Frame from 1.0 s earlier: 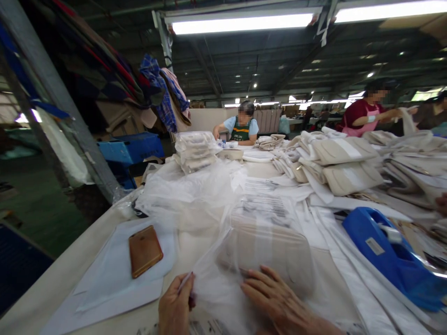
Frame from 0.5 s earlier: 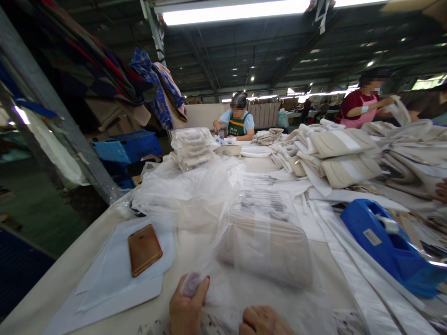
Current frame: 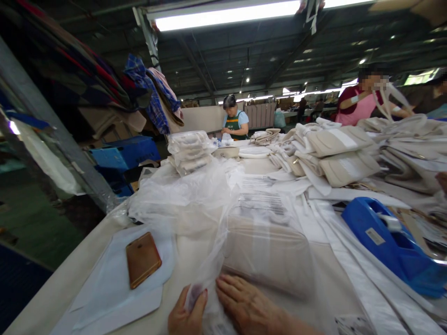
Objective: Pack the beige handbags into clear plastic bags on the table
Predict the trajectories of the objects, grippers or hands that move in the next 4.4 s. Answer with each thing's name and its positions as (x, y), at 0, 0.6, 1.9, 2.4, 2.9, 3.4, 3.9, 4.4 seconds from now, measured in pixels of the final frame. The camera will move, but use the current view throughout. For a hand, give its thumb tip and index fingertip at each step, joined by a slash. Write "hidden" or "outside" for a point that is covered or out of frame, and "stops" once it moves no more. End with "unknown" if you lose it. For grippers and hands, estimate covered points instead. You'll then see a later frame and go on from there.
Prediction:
right hand: (227, 314)/(214, 289) (222, 312)/(213, 303) (232, 318)/(229, 302) (268, 310)/(257, 303) outside/(303, 314) (313, 274)/(315, 293) (311, 255)/(318, 280) (307, 258)/(317, 265)

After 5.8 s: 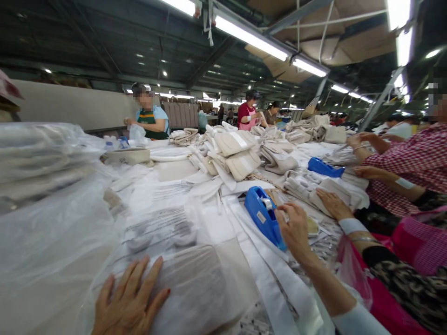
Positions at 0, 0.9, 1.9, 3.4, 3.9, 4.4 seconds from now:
beige handbag in clear plastic bag: (175, 277) (175, 278) (170, 290) hidden hidden (165, 298)
right hand: (274, 213)/(272, 213) (301, 243)/(298, 250) (200, 263)/(207, 247) (282, 212)/(277, 220) (297, 239)/(293, 247) (201, 327)/outside

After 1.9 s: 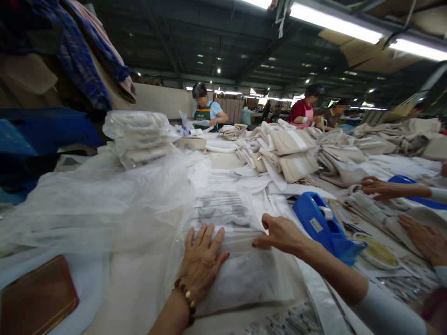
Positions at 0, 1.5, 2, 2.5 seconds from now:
right hand: (255, 243)/(261, 233) (353, 227)/(340, 233) (371, 262)/(360, 268) (271, 291)/(272, 303)

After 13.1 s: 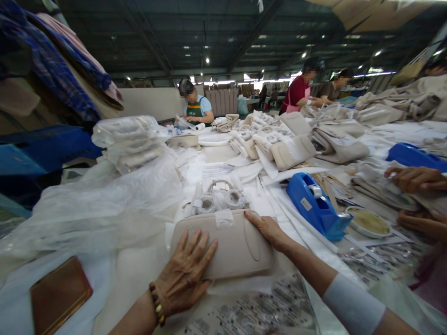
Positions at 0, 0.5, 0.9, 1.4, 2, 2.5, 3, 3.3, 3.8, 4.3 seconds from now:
beige handbag with wrapped handles: (222, 244) (221, 235) (221, 224) (224, 218) (221, 243) stops
white tissue wrapping strip: (234, 288) (234, 288) (205, 319) (205, 320) (223, 299) (227, 265) (228, 256) (221, 229) (220, 238) (219, 240)
left hand: (202, 275)/(218, 243) (195, 261)/(213, 234) (190, 250)/(211, 223) (196, 240)/(212, 218) (205, 264)/(219, 244) (209, 238)/(217, 229) (206, 248)/(216, 227) (214, 246)/(218, 225) (213, 241)/(213, 214) (206, 239)/(211, 212)
right hand: (246, 212)/(252, 228) (264, 219)/(262, 229) (227, 316)/(207, 293) (221, 280)/(211, 282) (238, 282)/(228, 282) (239, 258)/(231, 258) (239, 219)/(224, 212) (227, 227)/(220, 231) (231, 248)/(223, 246) (222, 260)/(219, 265)

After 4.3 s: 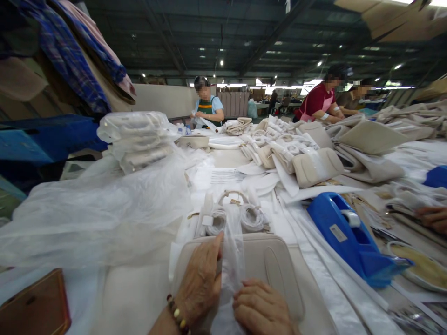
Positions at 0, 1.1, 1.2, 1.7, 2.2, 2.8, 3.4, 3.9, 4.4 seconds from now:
white tissue wrapping strip: (233, 274) (235, 305) (233, 313) (235, 323) outside (236, 284) (234, 281) (234, 282) (236, 270)
left hand: (215, 268)/(224, 235) (237, 291)/(233, 274) (235, 291)/(233, 273) (236, 297)/(238, 262) (236, 311)/(238, 264) (218, 298)/(234, 277) (214, 314)/(228, 301) (220, 313)/(235, 301) (225, 284)/(239, 263)
right hand: (241, 315)/(234, 319) outside outside unknown

